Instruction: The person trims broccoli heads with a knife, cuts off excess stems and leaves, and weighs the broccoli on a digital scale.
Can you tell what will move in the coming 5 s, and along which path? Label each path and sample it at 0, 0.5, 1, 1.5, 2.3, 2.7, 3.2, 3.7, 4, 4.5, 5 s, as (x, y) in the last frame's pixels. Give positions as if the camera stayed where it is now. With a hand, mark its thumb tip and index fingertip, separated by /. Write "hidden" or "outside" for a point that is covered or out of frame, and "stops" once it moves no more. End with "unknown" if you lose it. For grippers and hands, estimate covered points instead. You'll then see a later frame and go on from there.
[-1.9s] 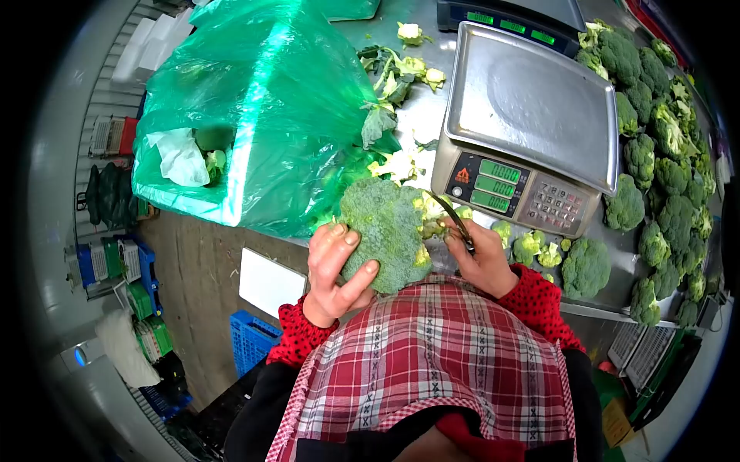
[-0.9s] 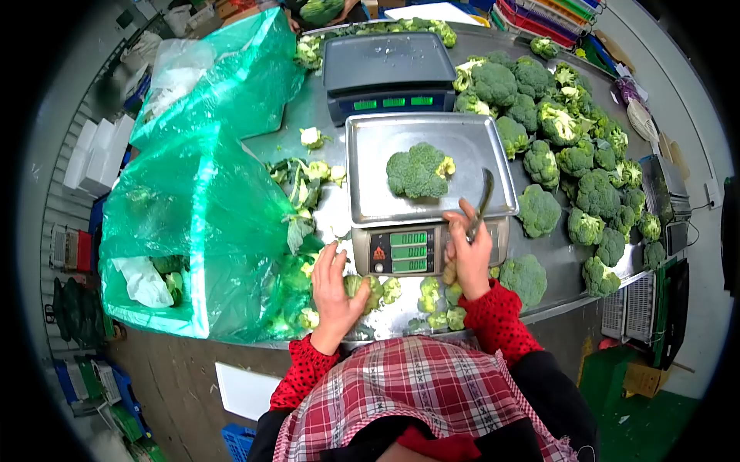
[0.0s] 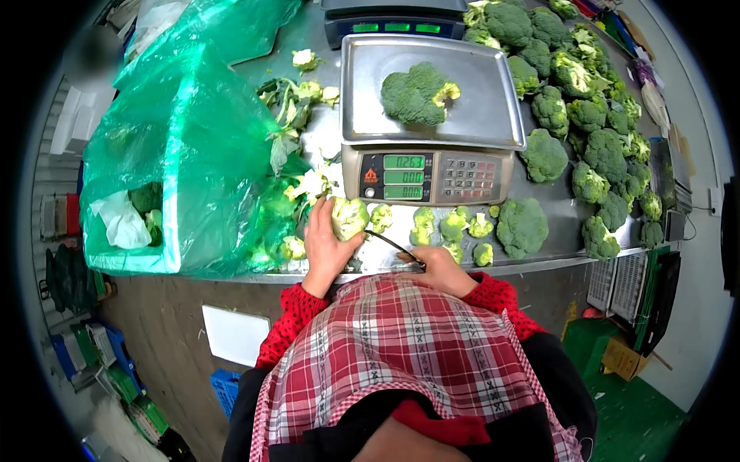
curved knife: (399, 248) (425, 229) (407, 213) (422, 208) (385, 260) (396, 270) (410, 281) (377, 308) (383, 271) (389, 225) (405, 221)
small broccoli piece: (349, 218) (350, 217) (357, 223) (381, 227) (369, 255) (372, 252) (368, 251) (373, 253) (371, 251) (368, 248) (381, 246)
left hand: (360, 234)/(331, 200) (324, 221)/(341, 207) (338, 221)/(359, 209) (372, 247)/(361, 222) (362, 272)/(353, 244) (363, 271)/(350, 245) (360, 265)/(344, 254) (361, 271)/(349, 255) (360, 263)/(351, 249) (364, 264)/(346, 248) (368, 269)/(361, 241)
right hand: (401, 274)/(405, 260) (405, 259)/(410, 233) (375, 246)/(379, 204) (401, 223)/(406, 239) (380, 273)/(386, 265) (399, 309)/(391, 302) (408, 322)/(402, 318) (390, 306)/(393, 291) (295, 277)/(298, 249) (385, 259)/(386, 241) (390, 252)/(396, 237)

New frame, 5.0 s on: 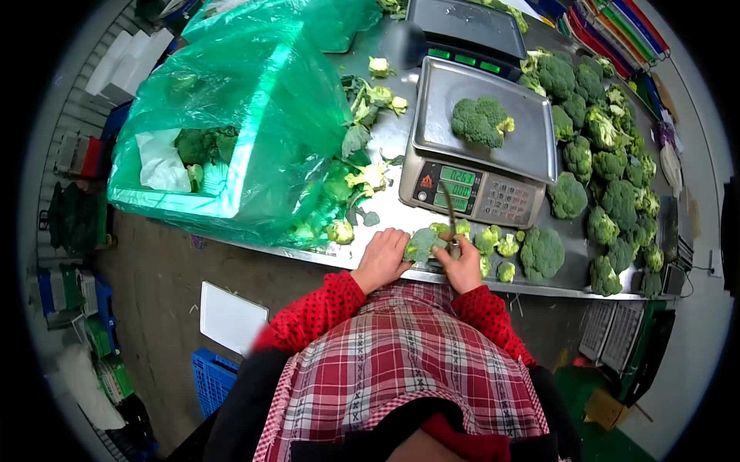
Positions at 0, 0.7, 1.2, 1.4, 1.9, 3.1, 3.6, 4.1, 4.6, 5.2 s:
curved knife: (452, 225) (477, 245) (542, 250) (562, 252) (579, 271) (524, 112) (573, 268) (490, 229) (498, 228) (488, 257)
large broccoli head: (481, 121) (481, 121) (481, 121) (481, 121) (481, 121) (481, 123) (548, 251) (447, 220) (462, 127) (462, 125)
small broccoli piece: (424, 245) (444, 253) (449, 254) stops
round broccoli head: (541, 254) (541, 254) (541, 254) (541, 251) (559, 251) hidden hidden hidden hidden hidden
left hand: (408, 264)/(408, 237) (411, 260)/(418, 234) (429, 265)/(436, 243) (437, 257)/(439, 237) (437, 246)/(440, 229) (344, 226)/(346, 201) (232, 144)/(228, 122) (441, 232)/(442, 174) (441, 134)/(455, 101) (433, 265)/(460, 235)
right hand: (435, 249)/(441, 238) (458, 259)/(464, 252) (542, 257)/(559, 249) (544, 256)/(569, 256) (573, 262)/(569, 266) (502, 116)/(506, 127) (566, 257)/(558, 260) (493, 227)/(464, 233) (478, 231)/(471, 225) (463, 268)/(474, 255)

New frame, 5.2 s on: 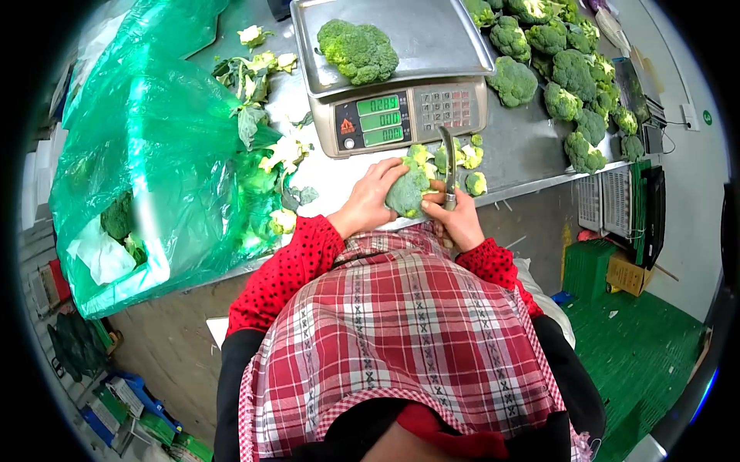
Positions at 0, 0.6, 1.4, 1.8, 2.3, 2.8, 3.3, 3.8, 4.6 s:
curved knife: (449, 179) (427, 161) (402, 197) (396, 192) (438, 204) (468, 54) (469, 45) (352, 199) (364, 199)
large broccoli head: (357, 52) (357, 52) (357, 52) (357, 52) (357, 52) (357, 52) (366, 41) (354, 35) (361, 33)
small broccoli piece: (408, 191) (375, 177) (355, 177) (357, 180) (332, 162) (424, 60) (425, 49) (425, 49) (417, 49)
left hand: (393, 212)/(407, 168) (371, 187)/(365, 176) (350, 191)/(346, 191) (349, 199)/(348, 191) (333, 184)/(316, 147) (384, 94)/(390, 37) (378, 75)/(367, 21) (286, 128)/(266, 111) (340, 58)/(330, 7)
right hand: (426, 203)/(433, 182) (409, 177)/(405, 165) (405, 208)/(410, 198) (402, 214)/(406, 215) (426, 212)/(433, 201) (452, 56)/(439, 45) (455, 66)/(460, 48) (372, 211)/(371, 185) (409, 62)/(428, 22)

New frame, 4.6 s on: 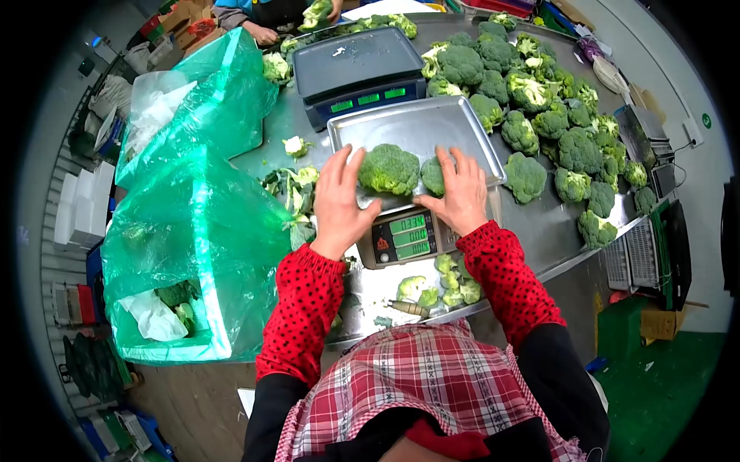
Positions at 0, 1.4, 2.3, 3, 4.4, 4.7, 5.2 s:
large broccoli head: (388, 170) (397, 154) (395, 168) (405, 166) stops
small broccoli piece: (435, 176) (421, 180) (433, 175) (444, 188) (432, 170) (430, 169) (441, 180)
left hand: (373, 196)/(362, 153) (391, 186)/(389, 148) (385, 203)/(377, 147) (399, 193)/(381, 155) (419, 199)/(381, 158) stops
right hand: (429, 190)/(441, 153) (435, 190)/(436, 167) (447, 183)/(445, 160) (457, 200)/(460, 178) (451, 176)/(446, 152) (451, 170)/(440, 148) (462, 184)/(446, 170)

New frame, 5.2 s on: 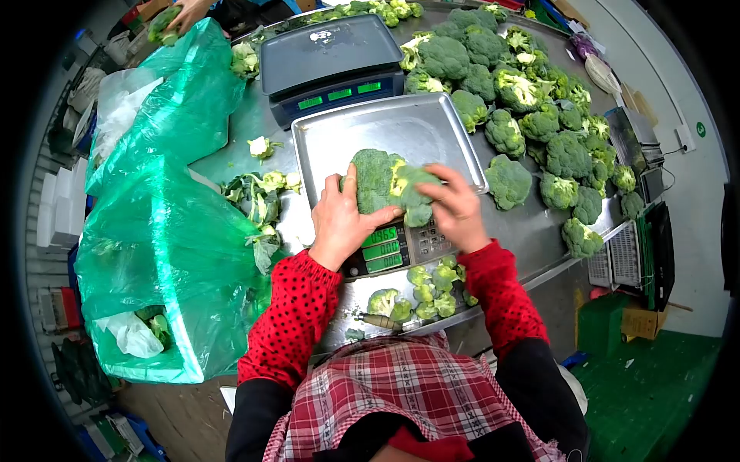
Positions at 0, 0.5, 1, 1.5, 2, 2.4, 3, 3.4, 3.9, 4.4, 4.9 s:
large broccoli head: (376, 181) (373, 178) (375, 182) (380, 176) (373, 170) (373, 171) (368, 170) (366, 172) (358, 178) (353, 170) (350, 179)
small broccoli piece: (415, 194) (407, 179) (403, 166) (406, 167) (398, 156) (396, 154) (385, 157) (375, 157) (370, 157) (372, 158) (408, 202)
left hand: (394, 214)/(349, 169) (387, 216)/(343, 155) (379, 221)/(348, 161) (376, 215)/(351, 153) (370, 209)/(345, 148) (371, 209)/(345, 147) (374, 211)/(371, 148) (380, 210)/(368, 152) (380, 205)/(369, 176) (370, 201)/(349, 155) (362, 240)/(323, 202)
right hand: (438, 200)/(420, 186) (426, 177)/(403, 167) (422, 178)/(410, 151) (424, 173)/(415, 151) (415, 164)/(409, 143) (420, 161)/(411, 139) (413, 166)/(397, 142) (395, 184)/(395, 148) (395, 205)/(390, 168) (389, 191)/(391, 144) (431, 202)/(421, 200)

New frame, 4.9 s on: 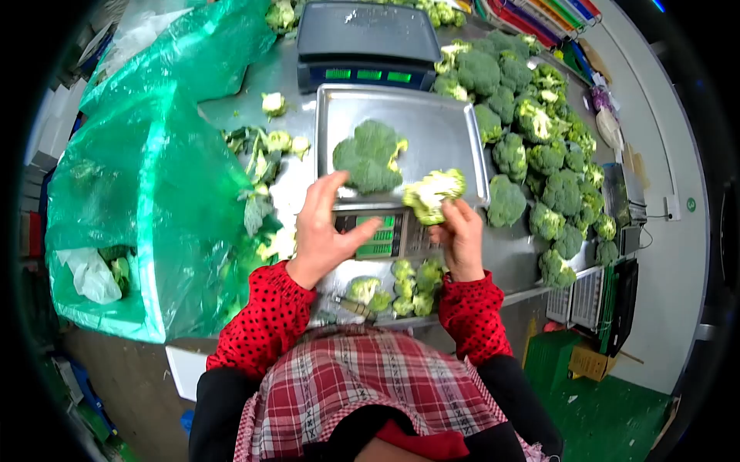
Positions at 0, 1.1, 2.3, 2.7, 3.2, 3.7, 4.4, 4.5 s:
curved knife: (343, 303) (343, 303) (366, 154) (505, 260) (436, 290) (347, 314) (358, 303) (357, 299)
large broccoli head: (369, 157) (369, 157) (367, 153) (460, 239) (366, 293) (304, 290) (312, 305) (310, 303)
small broccoli piece: (434, 194) (372, 295) (411, 310) stops
left hand: (373, 221)/(345, 172) (312, 306)/(304, 286) (119, 216)/(112, 214) (120, 214)/(114, 210) (360, 322)/(351, 267) (297, 302)/(295, 282) (316, 318)/(293, 299) (306, 314)/(291, 297)
right hand: (447, 200)/(435, 196) (386, 300)/(375, 293) (368, 183)/(397, 155) (491, 244)/(502, 235) (392, 300)/(409, 281) (357, 327)/(359, 319) (368, 311)/(375, 304) (363, 318)/(369, 315)

